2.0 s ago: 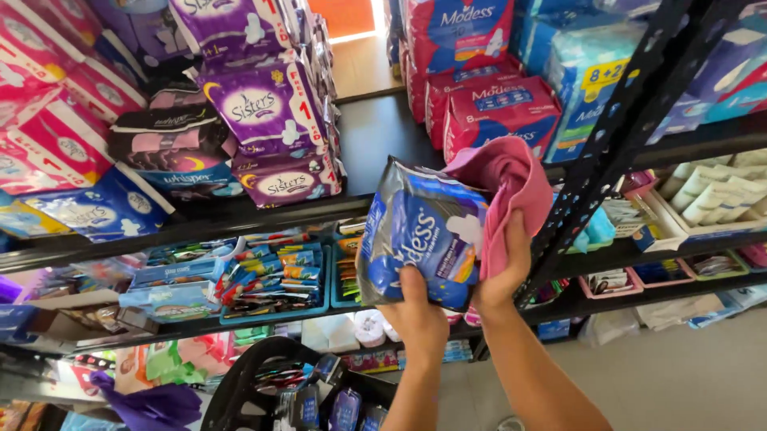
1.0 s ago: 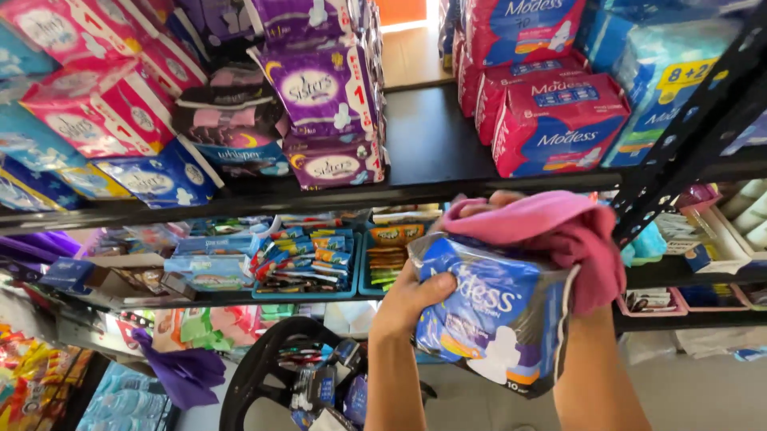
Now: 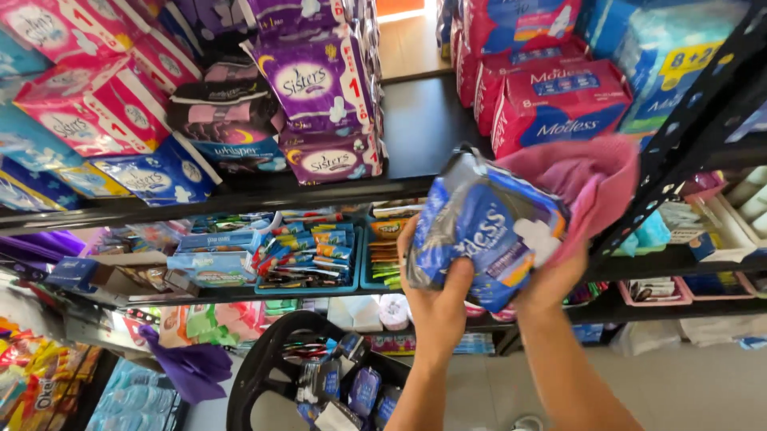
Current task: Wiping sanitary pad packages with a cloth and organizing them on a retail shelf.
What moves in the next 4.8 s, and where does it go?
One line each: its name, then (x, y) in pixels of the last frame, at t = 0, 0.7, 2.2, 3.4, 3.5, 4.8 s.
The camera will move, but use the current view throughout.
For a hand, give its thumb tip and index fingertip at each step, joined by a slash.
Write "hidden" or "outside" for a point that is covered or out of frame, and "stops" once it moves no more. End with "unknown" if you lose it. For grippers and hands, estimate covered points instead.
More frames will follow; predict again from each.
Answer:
pink cloth: (581, 186) (437, 181) (349, 179) (371, 164) (379, 136) (400, 125)
blue and black Modess pack: (485, 230) (484, 248) (392, 4) (387, 40) (388, 36) (393, 8)
left hand: (460, 261)/(415, 220) (426, 243)/(420, 205) (439, 122)/(394, 54) (427, 112)/(412, 90) (425, 108)/(404, 73) (427, 71)/(413, 68)
right hand: (543, 223)/(559, 185) (490, 228)/(471, 174) (394, 45)/outside (390, 19)/(383, 7) (398, 29)/(381, 3) outside

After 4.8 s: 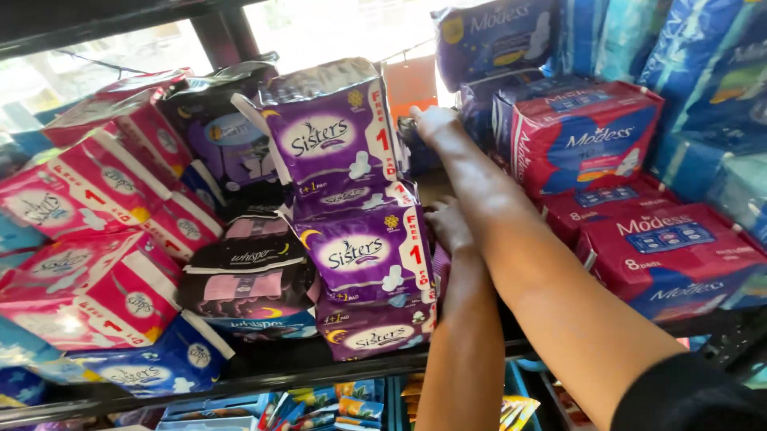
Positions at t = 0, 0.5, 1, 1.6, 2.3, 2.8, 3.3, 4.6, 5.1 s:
pink cloth: (439, 263) (438, 269) (444, 263) (457, 264) (667, 404) outside outside outside outside
blue and black Modess pack: (422, 144) (424, 138) (426, 138) (451, 144) (451, 144) (451, 144) (451, 144) hidden hidden
left hand: (467, 210)/(450, 205) (461, 210)/(448, 208) (453, 207)/(444, 206) (497, 223)/(479, 217) outside outside outside outside outside
right hand: (419, 118)/(426, 120) (425, 121)/(419, 116) (425, 122)/(425, 115) (468, 210)/(461, 193) (589, 429)/(562, 400) outside/(664, 414) outside unknown

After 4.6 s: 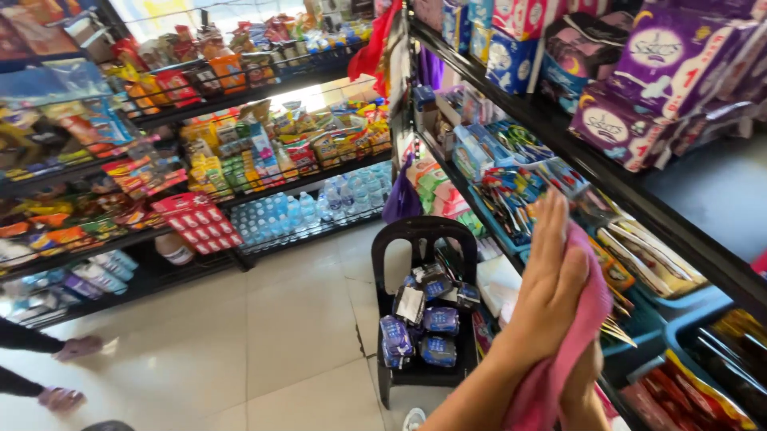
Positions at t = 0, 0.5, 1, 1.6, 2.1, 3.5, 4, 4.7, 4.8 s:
pink cloth: (575, 323) (580, 219) (474, 265) (517, 269) (483, 253) (471, 325) (463, 301) (474, 255) (475, 246)
purple-blue Modess pack: (441, 320) (441, 320) (441, 320) (441, 320) (441, 320) (444, 293) (438, 257) (478, 186) (494, 180)
left hand: (585, 254)/(563, 200) (579, 281)/(542, 216) (516, 237)/(513, 191) (480, 231)/(488, 220) (426, 199)/(435, 196) (441, 301)/(438, 279) (445, 271)/(428, 254) (453, 176)/(474, 177) (468, 171)/(488, 173)

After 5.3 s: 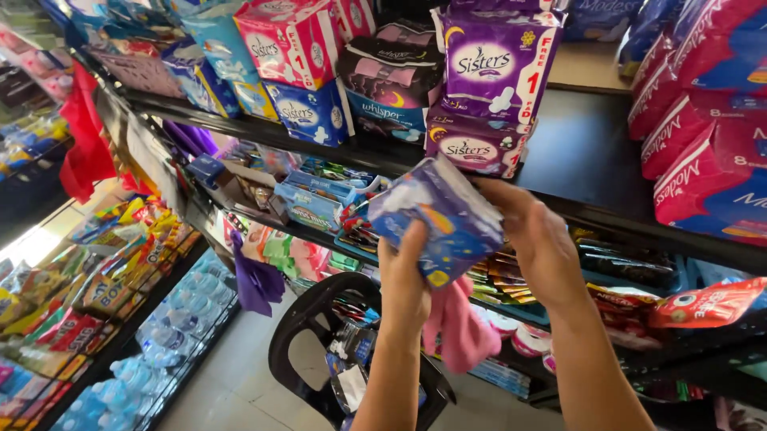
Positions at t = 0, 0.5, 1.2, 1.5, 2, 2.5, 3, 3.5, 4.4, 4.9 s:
pink cloth: (459, 323) (430, 300) (417, 321) (460, 298) (452, 292) (456, 305) (493, 283) (516, 196) (500, 204) (488, 201)
purple-blue Modess pack: (435, 219) (484, 197) (485, 207) (511, 206) (513, 206) (516, 204) (601, 215) (618, 177) (586, 5) (585, 2)
left hand: (413, 223)/(417, 206) (459, 239)/(434, 187) (466, 224)/(439, 180) (422, 204)/(451, 180) (434, 202)/(456, 178) (441, 204)/(459, 181) (506, 208)/(507, 181) (598, 200)/(557, 144) (607, 147)/(591, 102) (586, 168)/(587, 126)
right hand: (530, 199)/(488, 183) (486, 237)/(515, 171) (495, 237)/(518, 192) (525, 236)/(541, 195) (528, 238)/(544, 197) (533, 240)/(555, 200) (594, 240)/(656, 171) (613, 211)/(695, 144) outside (566, 15)/(569, 14)

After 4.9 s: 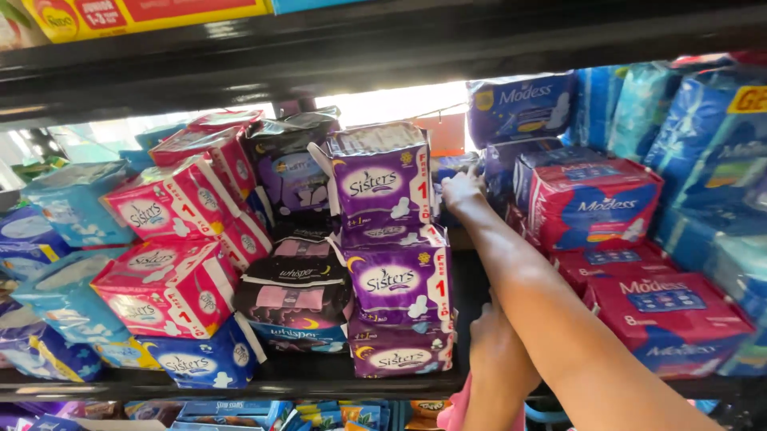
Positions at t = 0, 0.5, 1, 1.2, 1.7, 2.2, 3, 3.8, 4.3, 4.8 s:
pink cloth: (458, 409) (457, 386) (470, 426) outside outside outside outside outside outside outside
left hand: (536, 347)/(520, 306) (544, 358)/(523, 317) (552, 325)/(531, 298) (558, 337)/(537, 311) outside outside outside outside outside outside
right hand: (448, 193)/(449, 191) (444, 175)/(443, 163) (446, 179)/(452, 165) (464, 218)/(465, 182) outside outside outside/(543, 414) outside/(516, 422) outside outside

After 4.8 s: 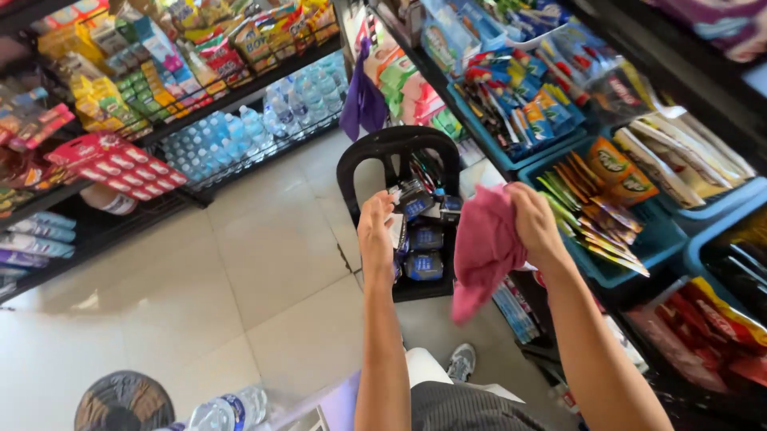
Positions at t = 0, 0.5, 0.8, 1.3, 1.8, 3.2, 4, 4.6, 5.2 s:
pink cloth: (485, 245) (460, 242) (465, 253) (412, 268) (412, 259) (495, 42) (598, 123) (561, 96) (580, 177)
purple-blue Modess pack: (388, 265) (388, 265) (388, 265) (381, 248) (373, 239) outside (555, 116) (600, 72) (575, 105)
left hand: (373, 200)/(386, 192) (378, 203)/(391, 204) (398, 222)/(406, 227) (376, 246)/(374, 249) (365, 244)/(369, 239) (504, 37)/outside (534, 111)/(574, 117) (552, 113)/(580, 114) (518, 67)/(559, 66)
right hand: (519, 184)/(500, 185) (454, 207)/(449, 205) (452, 225)/(452, 216) (396, 248)/(401, 240) (397, 232)/(395, 230) (513, 38)/outside (683, 73)/(714, 34) (582, 109)/(654, 35) (660, 161)/(704, 138)

